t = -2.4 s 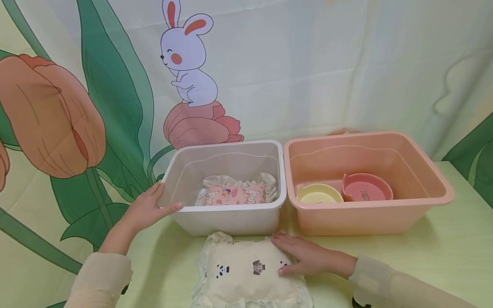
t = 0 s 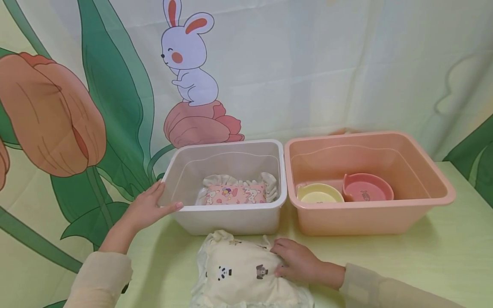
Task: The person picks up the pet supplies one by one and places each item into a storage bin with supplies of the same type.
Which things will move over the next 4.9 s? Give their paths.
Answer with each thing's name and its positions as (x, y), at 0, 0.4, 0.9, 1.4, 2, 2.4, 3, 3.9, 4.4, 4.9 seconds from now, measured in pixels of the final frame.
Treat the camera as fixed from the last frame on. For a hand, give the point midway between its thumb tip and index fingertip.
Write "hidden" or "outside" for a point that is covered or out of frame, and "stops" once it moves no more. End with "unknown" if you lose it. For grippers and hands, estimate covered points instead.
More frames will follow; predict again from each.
cream ruffled pillow with animal prints: (248, 274) (248, 273) (248, 273) (247, 274) (248, 277) (248, 274) (247, 272) (247, 271) (246, 267) (244, 258)
right hand: (264, 252) (264, 251) (265, 248) (264, 247) (264, 247) (264, 244) (265, 242) (265, 238) (265, 234) (262, 226)

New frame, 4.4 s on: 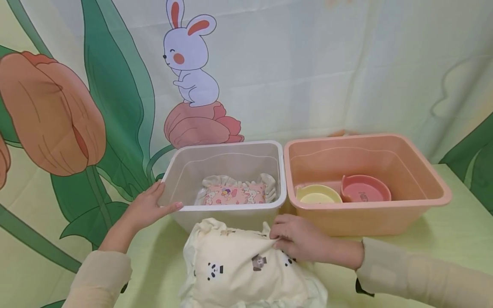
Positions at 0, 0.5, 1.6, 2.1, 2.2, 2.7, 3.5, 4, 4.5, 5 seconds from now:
cream ruffled pillow with animal prints: (246, 267) (244, 258) (241, 237) (240, 224) (239, 219) (238, 210) (235, 201) (233, 192) (230, 183) (229, 175)
right hand: (264, 234) (262, 225) (261, 207) (261, 195) (261, 192) (260, 185) (255, 175) (252, 169) (249, 161) (248, 155)

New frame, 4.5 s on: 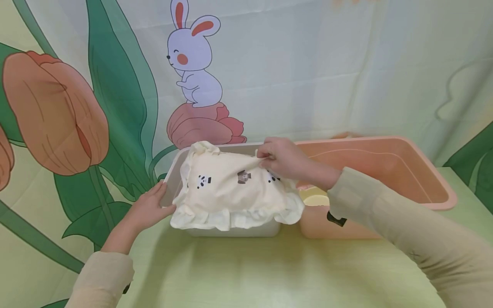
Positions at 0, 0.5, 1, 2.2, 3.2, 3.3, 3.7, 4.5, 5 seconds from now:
cream ruffled pillow with animal prints: (233, 184) (231, 176) (230, 170) (230, 168) (229, 168) (229, 169) (227, 169) (227, 174) (228, 179)
right hand: (252, 162) (251, 156) (250, 152) (249, 149) (246, 151) (246, 151) (244, 152) (239, 153) (238, 158)

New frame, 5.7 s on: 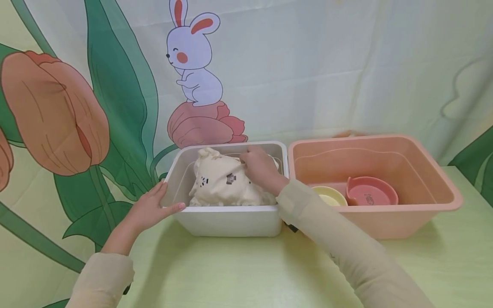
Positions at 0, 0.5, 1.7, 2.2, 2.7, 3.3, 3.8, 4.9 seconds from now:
right hand: (240, 164) (242, 167) (244, 172) (244, 173) (245, 174) (247, 178) (242, 179) (233, 187)

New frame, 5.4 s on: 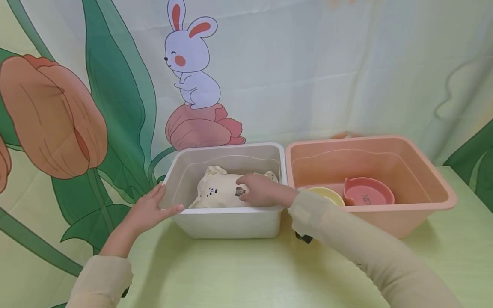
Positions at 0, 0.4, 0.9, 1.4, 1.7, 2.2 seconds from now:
right hand: (233, 185) (239, 178) (245, 178) (254, 180) (257, 181) (264, 177)

